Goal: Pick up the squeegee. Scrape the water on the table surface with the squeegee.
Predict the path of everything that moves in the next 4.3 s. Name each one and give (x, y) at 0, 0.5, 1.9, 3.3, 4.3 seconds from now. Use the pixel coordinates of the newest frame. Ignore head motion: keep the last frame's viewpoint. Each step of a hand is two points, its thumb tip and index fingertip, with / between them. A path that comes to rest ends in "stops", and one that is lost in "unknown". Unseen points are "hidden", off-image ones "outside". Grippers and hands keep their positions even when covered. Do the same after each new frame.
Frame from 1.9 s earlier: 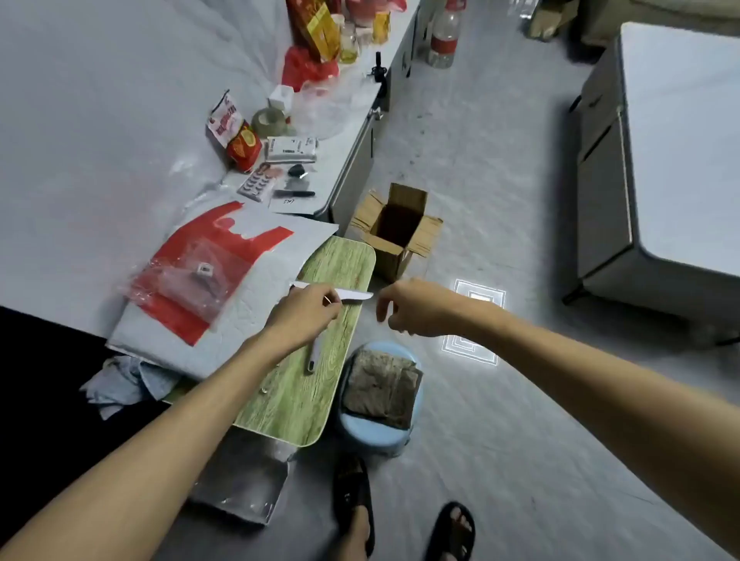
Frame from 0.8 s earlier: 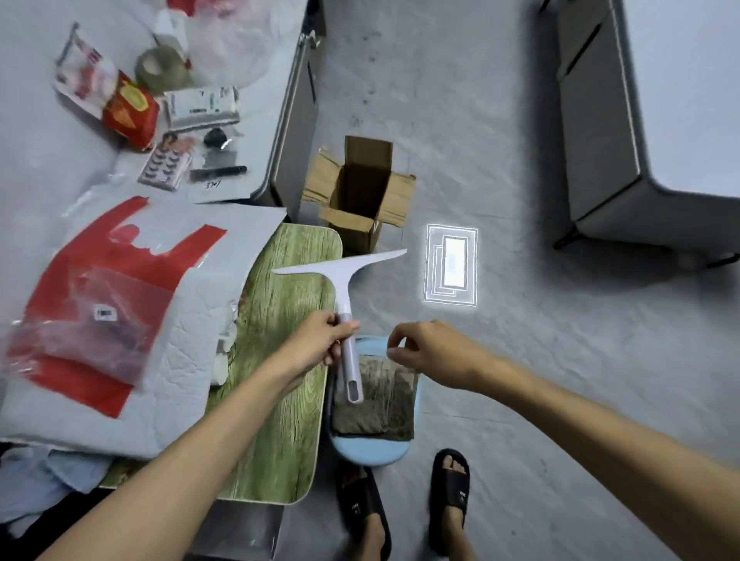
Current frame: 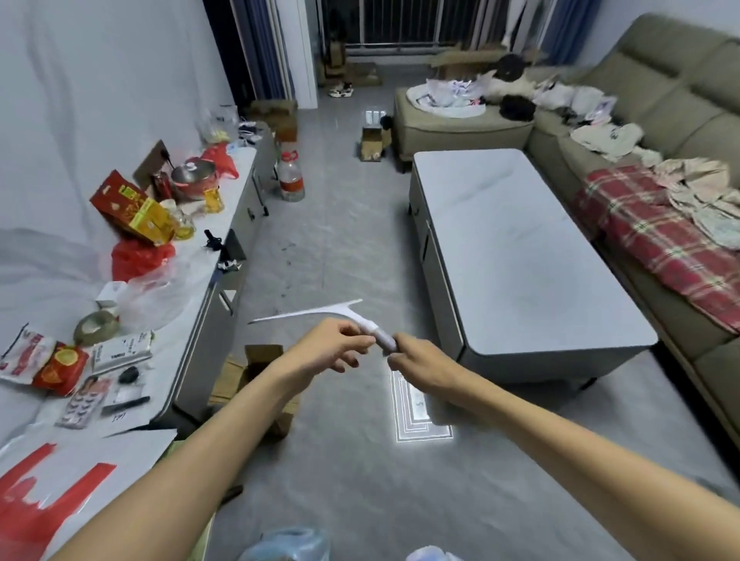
white plastic squeegee: (345, 311) (445, 213) (464, 81) (515, 139) (504, 144)
left hand: (377, 336)/(373, 342) (423, 219)/(418, 219) (446, 75)/(450, 77) (469, 153)/(474, 156) (471, 153)/(475, 155)
right hand: (395, 353)/(401, 357) (466, 221)/(474, 234) (470, 90)/(470, 97) (512, 146)/(517, 145) (499, 149)/(504, 148)

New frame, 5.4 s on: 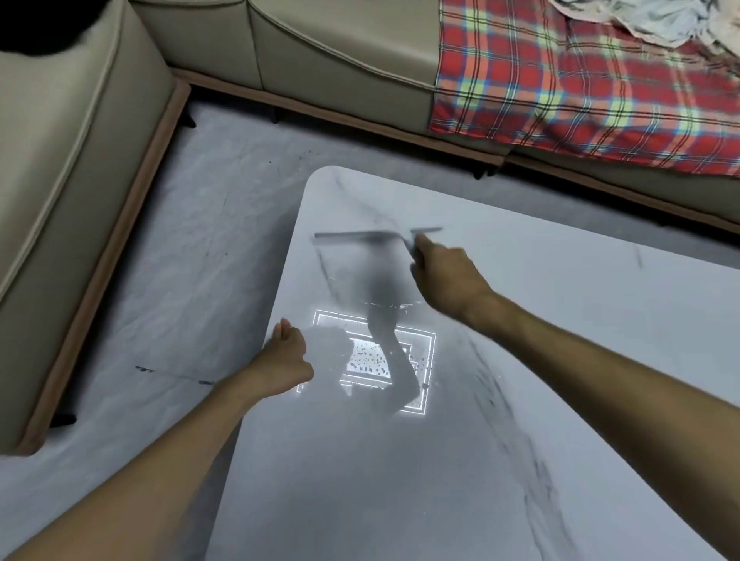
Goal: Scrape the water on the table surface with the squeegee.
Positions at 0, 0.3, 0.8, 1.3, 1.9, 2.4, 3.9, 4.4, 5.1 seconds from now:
white plastic squeegee: (400, 237) (344, 238) (326, 335) (394, 352) (296, 411) (375, 406) (371, 507) outside outside
left hand: (299, 368)/(299, 345) (264, 354)/(252, 356) (234, 357)/(239, 366) (290, 387)/(283, 383) (255, 382)/(252, 377) (239, 395)/(242, 387) outside/(212, 556) outside outside
right hand: (414, 259)/(411, 247) (377, 285)/(362, 249) (368, 366)/(350, 339) (454, 370)/(428, 345) (349, 416)/(319, 401) (427, 420)/(399, 396) (441, 507)/(408, 479) outside outside

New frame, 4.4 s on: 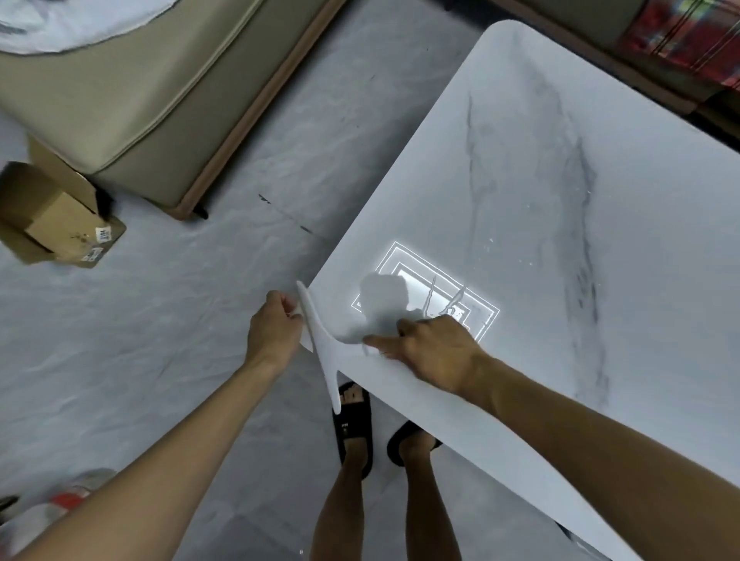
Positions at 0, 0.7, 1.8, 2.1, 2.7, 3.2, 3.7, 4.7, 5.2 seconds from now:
white plastic squeegee: (334, 349) (336, 343) (458, 377) (533, 372) (399, 329) (548, 323) (544, 257) (639, 158) (616, 58)
left hand: (294, 315)/(295, 309) (311, 319)/(313, 313) (361, 335)/(360, 322) (359, 335)/(360, 324) (323, 328)/(320, 318) (389, 299)/(386, 289) (438, 269)/(432, 265) (489, 225)/(473, 196) (485, 222)/(469, 196)
right hand: (401, 343)/(370, 330) (383, 346)/(359, 330) (532, 389)/(502, 369) (609, 392)/(579, 370) (456, 333)/(432, 318) (616, 344)/(593, 320) (604, 273)/(579, 252) (688, 200)/(672, 173) (648, 85)/(635, 72)

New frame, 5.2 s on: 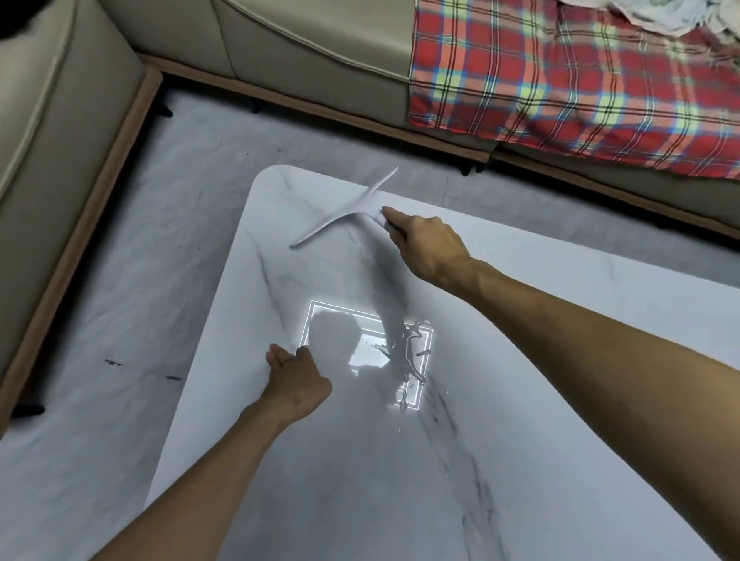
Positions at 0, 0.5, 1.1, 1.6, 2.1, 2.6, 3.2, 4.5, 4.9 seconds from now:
white plastic squeegee: (361, 207) (441, 364) (469, 239) (512, 265) (521, 330) (560, 269) (508, 231) (429, 425) (532, 451)
left hand: (311, 380)/(294, 346) (313, 377)/(298, 351) (353, 391)/(349, 373) (365, 385)/(352, 350) (363, 383)/(351, 349) (362, 383)/(349, 351) (372, 384)/(353, 351) (297, 464)/(299, 442) (311, 484)/(314, 464)
right hand: (396, 229)/(385, 211) (520, 405)/(486, 373) (497, 274)/(486, 262) (552, 294)/(542, 275) (557, 378)/(543, 350) (570, 304)/(562, 301) (520, 257)/(514, 257) (487, 453)/(469, 424) (602, 500)/(583, 469)

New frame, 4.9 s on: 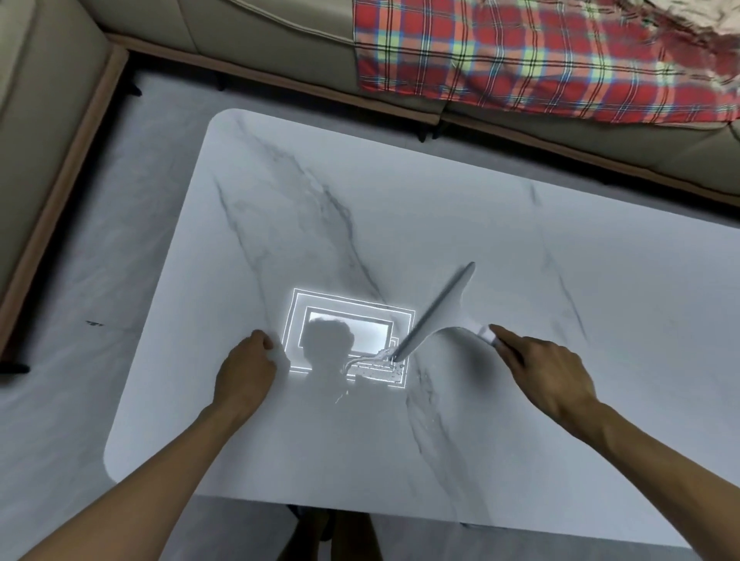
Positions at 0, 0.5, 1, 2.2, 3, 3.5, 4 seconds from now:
white plastic squeegee: (447, 316) (250, 436) (440, 390) (382, 390) (383, 458) (398, 496) (465, 457)
left hand: (265, 361)/(268, 348) (194, 418)/(197, 397) (261, 445)/(263, 434) (254, 462)/(252, 443) (280, 483)/(287, 460) (298, 476)/(293, 454) (297, 474)/(293, 455)
right hand: (498, 339)/(490, 327) (299, 432)/(285, 413) (497, 409)/(481, 387) (439, 414)/(428, 393) (438, 466)/(421, 441) (449, 502)/(429, 480) (521, 460)/(502, 444)

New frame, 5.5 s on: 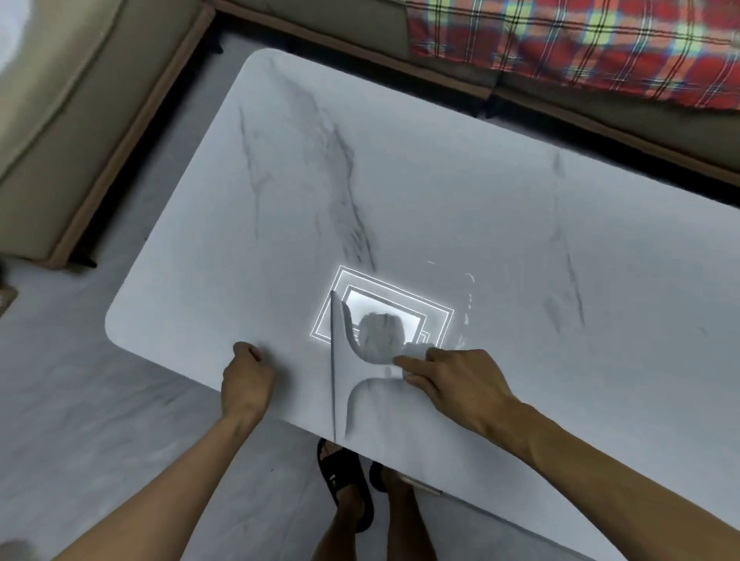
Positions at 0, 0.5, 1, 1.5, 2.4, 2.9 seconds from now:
white plastic squeegee: (354, 369) (257, 364) (461, 387) (226, 396) (456, 451) (513, 417)
left hand: (250, 370)/(251, 362) (215, 388)/(216, 375) (303, 401)/(307, 389) (185, 402)/(183, 395) (348, 438)/(351, 422) (363, 423)/(362, 416)
right hand: (397, 375)/(382, 362) (304, 360)/(295, 352) (513, 421)/(501, 401) (271, 392)/(259, 379) (522, 468)/(497, 445) (585, 434)/(556, 413)

